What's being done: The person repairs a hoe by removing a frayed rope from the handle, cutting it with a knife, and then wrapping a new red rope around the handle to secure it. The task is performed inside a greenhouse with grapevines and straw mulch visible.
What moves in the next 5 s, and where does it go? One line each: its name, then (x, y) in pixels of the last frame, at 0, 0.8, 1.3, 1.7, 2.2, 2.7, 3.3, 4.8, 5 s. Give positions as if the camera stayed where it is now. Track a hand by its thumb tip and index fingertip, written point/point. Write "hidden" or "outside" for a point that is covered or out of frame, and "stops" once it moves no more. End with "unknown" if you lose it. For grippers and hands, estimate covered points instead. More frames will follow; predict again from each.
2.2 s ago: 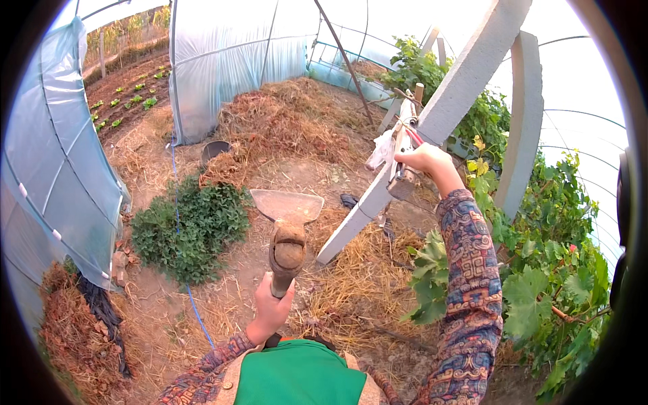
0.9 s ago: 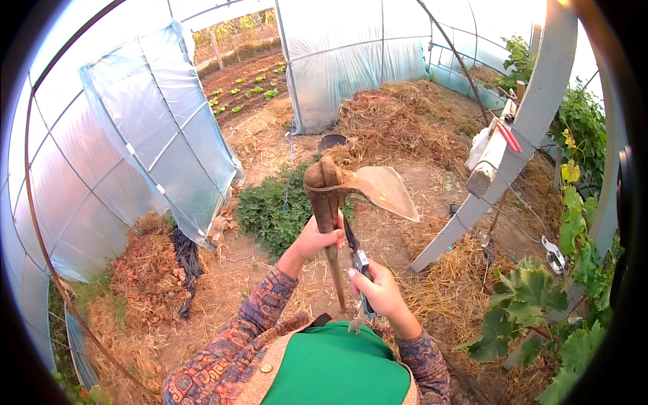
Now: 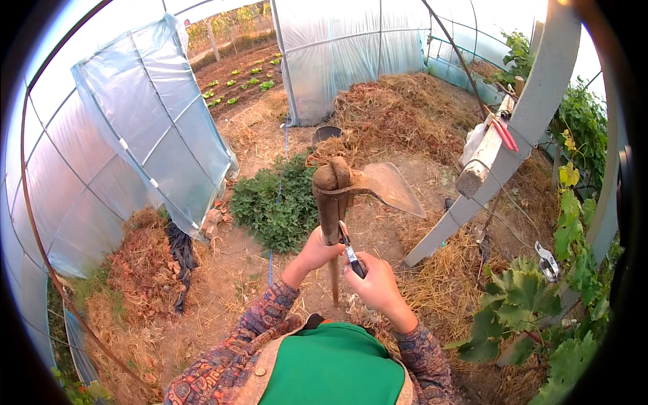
black and silver pruning shears: (350, 253) (365, 233) (354, 244) (345, 245) (347, 247) (351, 247) (347, 247) (340, 254) (339, 253)
left hand: (347, 244)/(344, 235) (354, 241)/(351, 233) (351, 245)/(350, 227) (335, 197)/(328, 167) (336, 201)/(330, 170) (343, 200)/(338, 174) (354, 180)/(339, 161) (344, 175)/(340, 162) (340, 174)/(337, 161)
right hand: (347, 267)/(350, 264) (358, 253)/(361, 248) (351, 262)/(353, 254) (344, 263)/(346, 254) (345, 265)/(345, 259) (349, 265)/(348, 255) (344, 263)/(346, 253) (334, 262)/(344, 258) (332, 258)/(341, 254)

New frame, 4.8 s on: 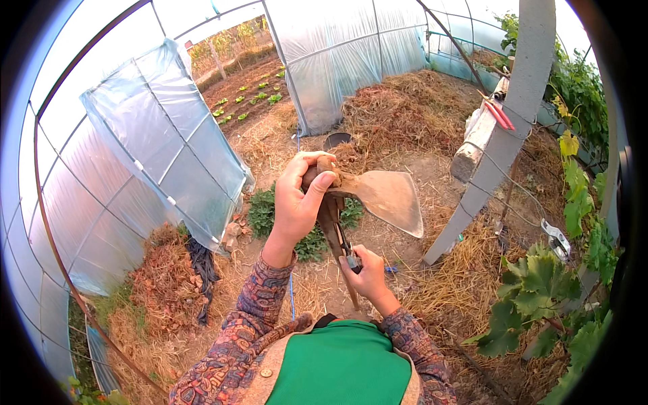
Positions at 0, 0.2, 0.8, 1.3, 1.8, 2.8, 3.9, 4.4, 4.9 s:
hoe with wooden handle: (330, 213) (330, 212) (328, 215) (338, 212) (366, 213) (408, 205) (408, 234) (410, 251) (419, 233)
black and silver pruning shears: (347, 253) (346, 252) (350, 254) (396, 273) (439, 261) (441, 162) (451, 194) (472, 202) (456, 194)
left hand: (333, 172)/(330, 161) (329, 171)/(328, 160) (331, 178)/(327, 163) (360, 214)/(339, 169) (383, 225)/(370, 191) (410, 231)/(387, 191) (409, 265)/(419, 241) (411, 233)/(436, 228) (421, 238)/(431, 221)
right hand: (342, 261)/(352, 257) (340, 257)/(348, 253) (345, 260)/(354, 258) (370, 277)/(379, 275) (406, 269)/(413, 259) (415, 184)/(426, 178) (428, 216)/(438, 206) (443, 222)/(448, 204) (429, 214)/(449, 197)

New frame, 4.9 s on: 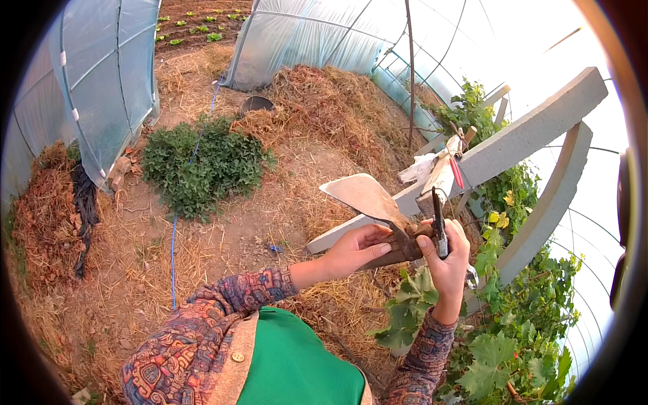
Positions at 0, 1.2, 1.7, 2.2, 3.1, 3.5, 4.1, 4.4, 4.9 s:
hoe with wooden handle: (390, 246) (390, 243) (382, 238) (378, 236) (356, 231) (349, 233) (346, 232) (346, 232) (333, 231)
black and silver pruning shears: (440, 231) (441, 225) (436, 231) (434, 231) (481, 228) (463, 182) (446, 165) (452, 190) (452, 190)
frayed cream rope strip: hidden hidden hidden hidden (440, 258) (450, 249) (461, 238) (466, 233) (347, 250)
left hand: (385, 248)/(392, 236) (382, 255)/(388, 248) (401, 255)/(402, 243) (398, 254)/(399, 244) (360, 220)/(376, 206) (347, 222)/(363, 211) (348, 226)/(365, 217) (345, 220)/(362, 212) (328, 190)/(357, 202)
right hand: (417, 238)/(429, 229) (419, 233)/(429, 229) (414, 239)/(429, 236) (410, 240)/(423, 235) (469, 220)/(457, 224) (451, 180)/(464, 194) (438, 166)/(455, 180) (472, 164)/(481, 181) (363, 244)/(366, 224)

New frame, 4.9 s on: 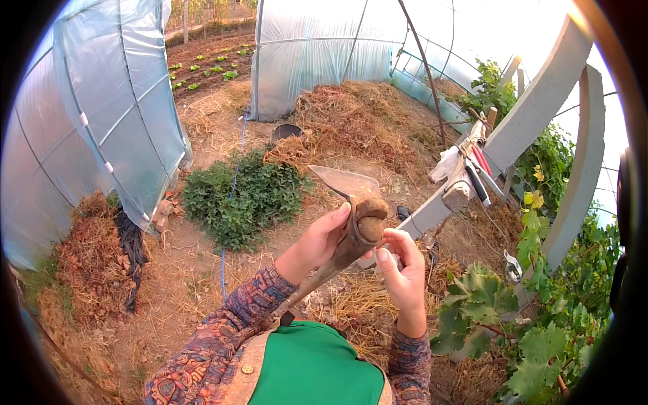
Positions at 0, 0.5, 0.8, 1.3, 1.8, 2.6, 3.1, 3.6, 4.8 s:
hoe with wooden handle: (351, 243) (340, 245) (354, 239) (398, 259) (279, 261) (296, 278) (299, 271) (302, 265) (351, 296)
frayed cream rope strip: (369, 260) (349, 259) (338, 258) (322, 256) (289, 257) (325, 267) (264, 250) (283, 244) (337, 289)
left hand: (339, 204)/(373, 210) (311, 208)/(336, 214) (313, 264)/(317, 288) (301, 272)/(323, 247) (277, 265)/(269, 257) (266, 298)/(260, 302) (193, 233)/(195, 259) (209, 229)/(207, 249) (282, 362)/(267, 354)
right hand: (382, 252)/(385, 232) (313, 265)/(324, 255) (330, 250)/(335, 252) (366, 257)/(369, 255) (331, 258)/(318, 254) (335, 265)/(338, 252) (356, 280)/(378, 255) (347, 282)/(367, 260) (380, 274)/(392, 255)

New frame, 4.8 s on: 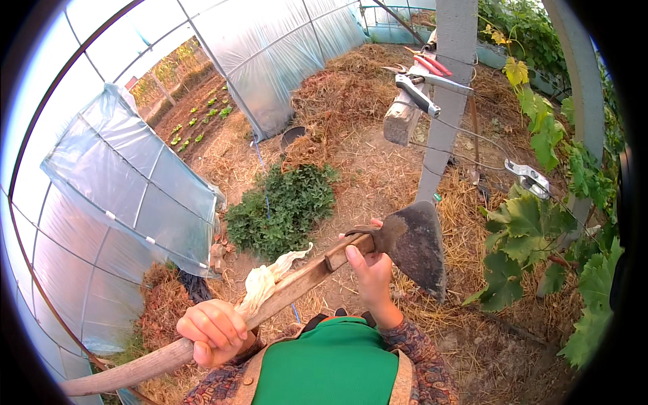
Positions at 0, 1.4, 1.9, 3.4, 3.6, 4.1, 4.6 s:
hoe with wooden handle: (294, 285) (286, 272) (313, 263) (283, 266) (278, 251) (256, 242) (229, 240)
frayed cream rope strip: (265, 280) (252, 267) hidden hidden hidden hidden hidden
left hand: (200, 345)/(207, 342) (197, 275)/(205, 290) (247, 264)/(248, 273) (293, 259)/(306, 254) (276, 247)/(288, 231) (275, 238)/(284, 230) (242, 239)/(249, 233)
right hand: (351, 249)/(372, 221) (352, 247)/(379, 215) (368, 239)/(389, 208) (297, 275)/(314, 237) (285, 267)/(299, 228) (269, 256)/(273, 212) (249, 256)/(239, 220)

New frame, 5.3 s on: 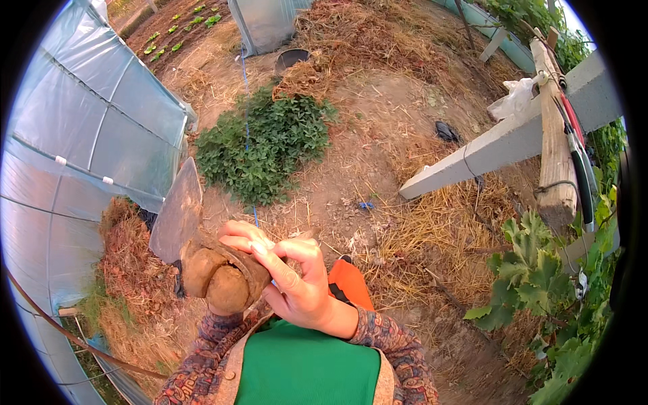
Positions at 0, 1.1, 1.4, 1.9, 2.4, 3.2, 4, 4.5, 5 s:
hoe with wooden handle: (223, 271) (285, 19) (314, 1) (309, 25) (323, 82) (320, 82) (267, 37) (276, 24) (305, 35)
red rope strip: hidden hidden hidden hidden (409, 157) (396, 155) (390, 85) (358, 65) (355, 44)
left hand: (260, 263)/(262, 246) (315, 30)/(318, 22) outside/(322, 3) (322, 34)/(320, 37) (310, 47)/(310, 55) (307, 52)/(308, 60) (306, 51)/(306, 53) (309, 33)/(307, 32) (349, 51)/(348, 49)
right hand: (269, 275)/(252, 248) (302, 44)/(312, 11) (339, 33)/(351, 23) (390, 126)/(393, 128) (400, 162)/(406, 163) (397, 160)/(400, 161) (383, 95)/(384, 95) (357, 82)/(361, 85) (355, 54)/(358, 56)

